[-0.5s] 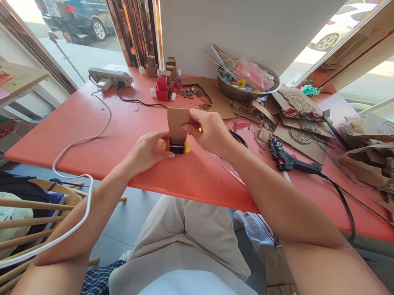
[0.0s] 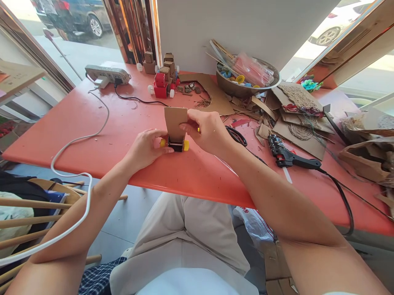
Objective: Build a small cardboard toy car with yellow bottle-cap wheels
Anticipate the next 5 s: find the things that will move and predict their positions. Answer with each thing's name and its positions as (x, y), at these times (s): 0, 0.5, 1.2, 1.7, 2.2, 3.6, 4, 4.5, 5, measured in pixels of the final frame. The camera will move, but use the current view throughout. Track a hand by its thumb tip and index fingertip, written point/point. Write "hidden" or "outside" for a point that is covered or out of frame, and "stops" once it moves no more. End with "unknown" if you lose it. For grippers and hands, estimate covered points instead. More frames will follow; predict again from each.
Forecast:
red and brown cardboard strip: (175, 124) (175, 124) (175, 125) (175, 124) (177, 119) (199, 94) (201, 96) (197, 123) (197, 124)
left hand: (173, 148)/(173, 138) (173, 148)/(173, 139) (173, 148)/(173, 140) (173, 148)/(173, 140) (176, 148)/(173, 136) (192, 109)/(185, 109) (197, 110)/(185, 109) (205, 108)/(199, 129) (212, 120)/(195, 125)
right hand: (178, 127)/(184, 129) (179, 131)/(181, 135) (177, 146)/(182, 142) (175, 145)/(177, 141) (178, 131)/(176, 132) (195, 111)/(193, 111) (196, 111)/(194, 111) (197, 117)/(185, 116) (190, 107)/(194, 114)

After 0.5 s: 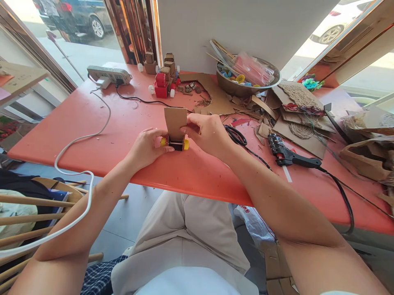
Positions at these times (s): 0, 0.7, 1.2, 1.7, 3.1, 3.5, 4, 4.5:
red and brown cardboard strip: (175, 123) (175, 124) (175, 123) (177, 118) (199, 94) (200, 95) (197, 122) (197, 123)
left hand: (173, 147)/(173, 139) (173, 147)/(173, 139) (173, 147)/(173, 139) (177, 147)/(173, 135) (192, 109)/(185, 108) (196, 109)/(185, 108) (204, 106)/(199, 127) (211, 119)/(194, 124)
right hand: (180, 130)/(181, 134) (177, 145)/(182, 141) (176, 144)/(177, 140) (178, 130)/(176, 131) (194, 110)/(193, 110) (196, 111)/(194, 110) (197, 116)/(185, 115) (189, 106)/(194, 113)

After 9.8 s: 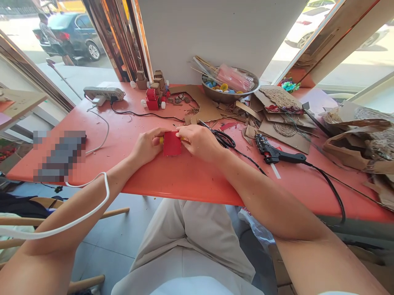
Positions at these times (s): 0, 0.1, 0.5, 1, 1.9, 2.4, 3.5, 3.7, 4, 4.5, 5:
red and brown cardboard strip: (172, 143) (173, 144) (173, 133) (173, 130) (176, 126) (183, 114) (184, 119) (184, 121) (182, 120) (180, 122) (185, 120)
cardboard car chassis with yellow wheels: (163, 141) (163, 141) (173, 142) (174, 141) (178, 147) (181, 144) stops
left hand: (163, 142)/(171, 135) (164, 143)/(171, 135) (174, 141)/(170, 131) (172, 135)/(172, 129) (174, 147)/(173, 131) (176, 123)/(172, 115) (181, 118)/(176, 119) (179, 119)/(176, 120) (179, 117)/(172, 116) (184, 118)/(171, 120) (181, 104)/(177, 119)
right hand: (179, 139)/(173, 140) (179, 139)/(174, 140) (174, 135)/(173, 136) (176, 134)/(173, 136) (179, 124)/(173, 124) (183, 114)/(181, 112) (181, 119)/(186, 115) (181, 118)/(184, 116) (180, 117)/(183, 118) (178, 113)/(177, 118) (186, 118)/(180, 118)

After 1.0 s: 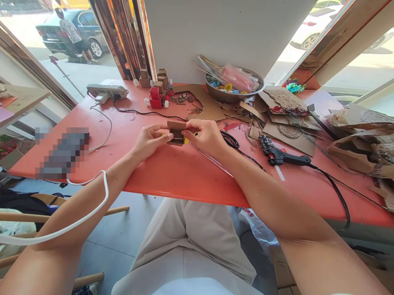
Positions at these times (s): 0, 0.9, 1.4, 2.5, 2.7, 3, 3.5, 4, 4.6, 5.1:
red and brown cardboard strip: (177, 129) (179, 126) (188, 114) (189, 118) (189, 120) (187, 119) (185, 121) (190, 119) (189, 129) (188, 124)
cardboard car chassis with yellow wheels: (178, 140) (181, 146) (187, 143) stops
left hand: (176, 134)/(175, 128) (177, 146)/(176, 130) (180, 122)/(176, 114) (186, 118)/(181, 118) (184, 118)/(180, 119) (184, 116)/(176, 115) (189, 117)/(176, 119) (188, 103)/(182, 118) (189, 106)/(184, 123) (193, 119)/(185, 116)
right hand: (180, 133)/(177, 135) (183, 123)/(177, 123) (188, 113)/(185, 111) (186, 118)/(191, 114) (186, 117)/(189, 115) (186, 116)/(187, 117) (184, 112)/(183, 117) (191, 117)/(184, 117) (189, 121)/(178, 123) (192, 118)/(190, 116)

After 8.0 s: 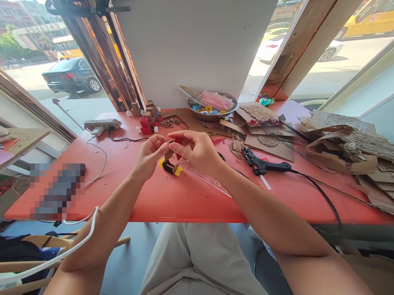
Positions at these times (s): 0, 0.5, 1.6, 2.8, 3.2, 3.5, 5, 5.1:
red and brown cardboard strip: (171, 151) (170, 151) (177, 153) (172, 165) (173, 164) (171, 157) (175, 145) (174, 145)
cardboard car chassis with yellow wheels: (171, 167) (171, 167) (173, 166) (174, 169) (175, 168) (172, 161) (167, 149) (166, 149)
left hand: (176, 143)/(166, 146) (176, 141)/(166, 146) (165, 170)/(164, 163) (166, 167)/(175, 159) (170, 167)/(174, 155) (172, 158)/(168, 147) (174, 156)/(171, 132) (173, 156)/(170, 132)
right hand: (161, 145)/(163, 141) (167, 146)/(161, 145) (183, 153)/(169, 146) (180, 162)/(163, 158) (177, 159)/(163, 160) (170, 156)/(161, 149) (171, 150)/(160, 136) (170, 150)/(159, 136)

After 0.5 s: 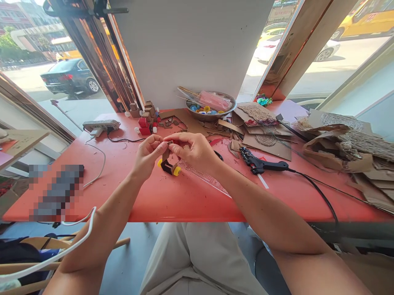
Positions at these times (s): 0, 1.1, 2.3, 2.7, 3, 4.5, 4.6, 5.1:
red and brown cardboard strip: (168, 151) (176, 153) (171, 165) (171, 164) (170, 157) (173, 145) stops
cardboard car chassis with yellow wheels: (169, 167) (172, 166) (173, 169) (173, 168) (171, 161) (165, 149) stops
left hand: (173, 141)/(164, 146) (164, 170)/(163, 163) (165, 167)/(174, 158) (169, 167)/(173, 155) (171, 158)/(166, 147) (172, 156)/(169, 132) (171, 156)/(168, 132) (170, 159)/(167, 133)
right hand: (165, 146)/(159, 145) (181, 152)/(168, 146) (179, 161)/(162, 158) (175, 159)/(162, 160) (168, 156)/(160, 149) (169, 150)/(158, 136) (168, 150)/(157, 136) (170, 154)/(157, 137)

